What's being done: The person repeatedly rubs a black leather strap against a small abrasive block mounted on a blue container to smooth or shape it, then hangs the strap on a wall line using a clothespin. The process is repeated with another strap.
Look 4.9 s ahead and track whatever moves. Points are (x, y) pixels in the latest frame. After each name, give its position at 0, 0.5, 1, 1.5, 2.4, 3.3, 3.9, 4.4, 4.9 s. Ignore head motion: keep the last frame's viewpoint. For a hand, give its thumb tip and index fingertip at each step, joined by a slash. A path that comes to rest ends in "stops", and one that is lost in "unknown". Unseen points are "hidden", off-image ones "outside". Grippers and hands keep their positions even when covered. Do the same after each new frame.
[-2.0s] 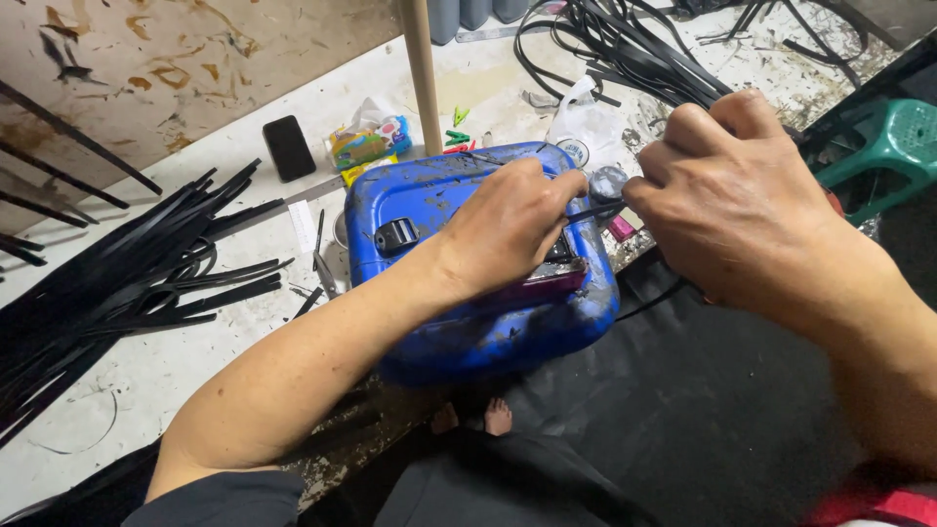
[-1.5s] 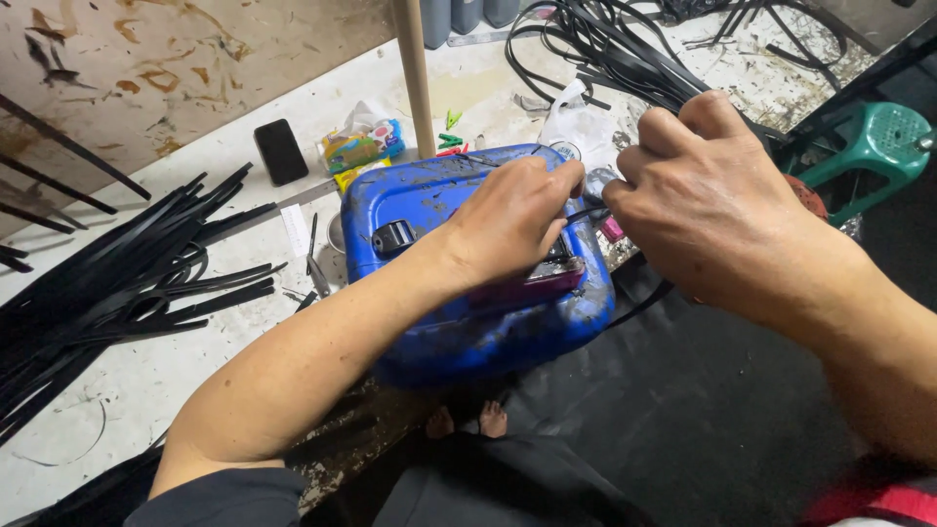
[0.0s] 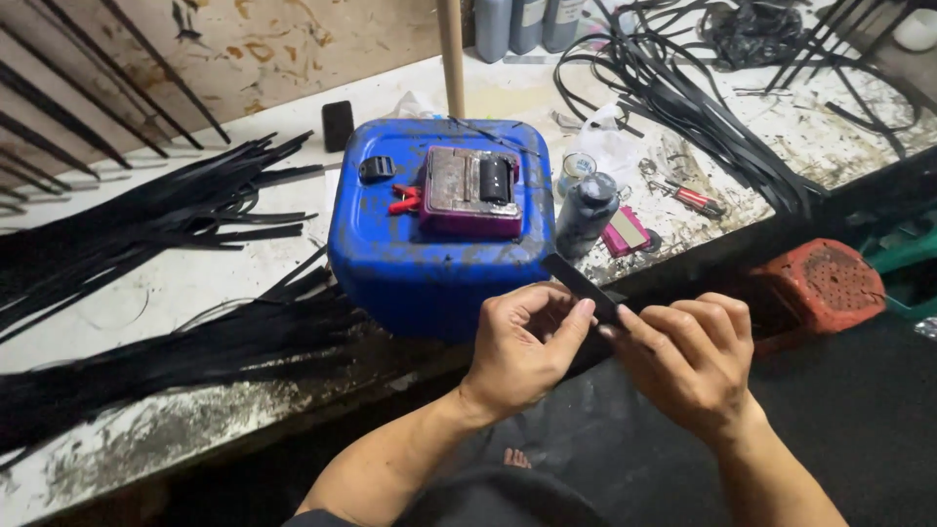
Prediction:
black leather strap: (589, 293) (568, 370) (551, 438) (602, 436) (648, 430) (649, 433) (665, 429) (672, 416) (695, 404)
left hand: (593, 304)/(578, 331) (556, 392)/(558, 399) (505, 466)/(508, 463) (586, 460)/(591, 466) (670, 444)/(673, 443) (649, 453)/(660, 471) (667, 446)/(682, 456) (637, 446)/(655, 464) (649, 432)/(661, 446)
right hand: (606, 326)/(617, 314) (622, 381)/(604, 385) (581, 430)/(577, 438) (645, 417)/(638, 426) (693, 413)/(691, 420) (718, 396)/(719, 416) (711, 416)/(719, 437) (747, 381)/(743, 390) (726, 395)/(733, 412)

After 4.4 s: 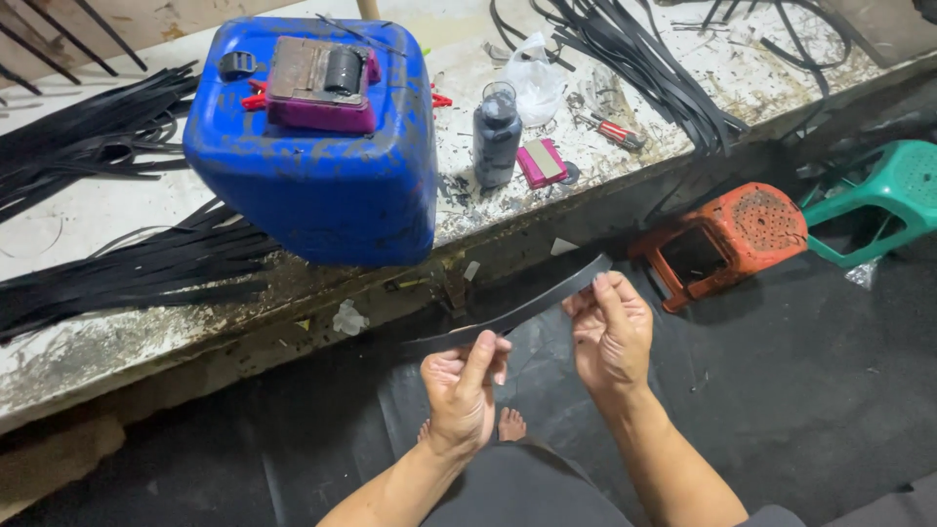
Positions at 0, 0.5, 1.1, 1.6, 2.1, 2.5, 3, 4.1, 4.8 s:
black leather strap: (527, 310) (551, 300) (575, 283) (601, 276) (715, 217) (687, 194) (681, 166) (554, 187) (587, 104)
left hand: (490, 336)/(507, 353) (509, 327)/(520, 340) (507, 321)/(516, 335) (533, 316)/(531, 332) (532, 328)/(530, 335) (585, 291)/(581, 300) (720, 151)/(700, 150) (557, 205)/(554, 217) (594, 116)/(594, 127)
right hand: (598, 277)/(594, 286) (576, 289)/(582, 305) (626, 267)/(622, 276) (636, 266)/(638, 282) (733, 208)/(735, 219) (671, 220)/(675, 231) (623, 245)/(634, 251) (530, 77)/(534, 80) (436, 112)/(433, 112)

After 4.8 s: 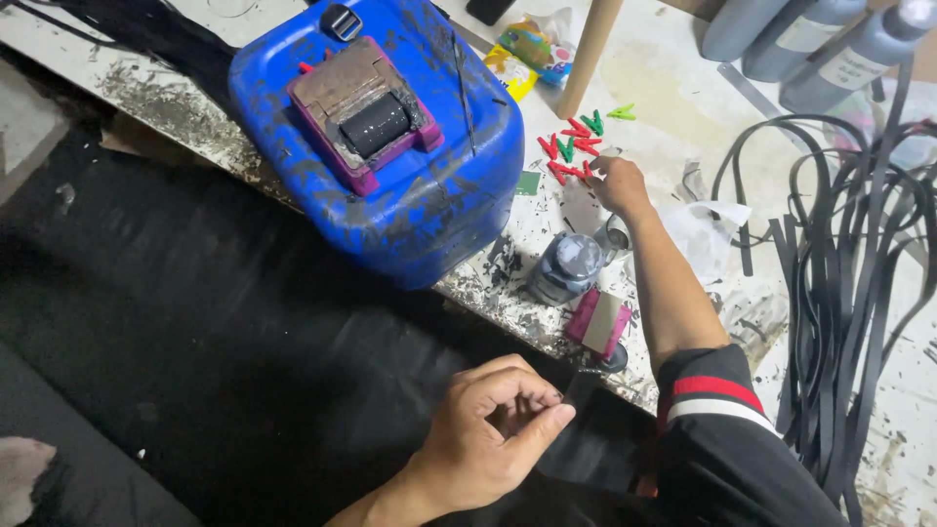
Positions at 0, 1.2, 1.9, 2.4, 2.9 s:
black leather strap: (580, 389) (617, 505) outside outside outside
red clothespin: (589, 173) (687, 313) outside outside outside
left hand: (570, 408)/(554, 419) outside outside outside unknown
right hand: (590, 177)/(589, 173) (689, 310)/(705, 294) outside outside outside

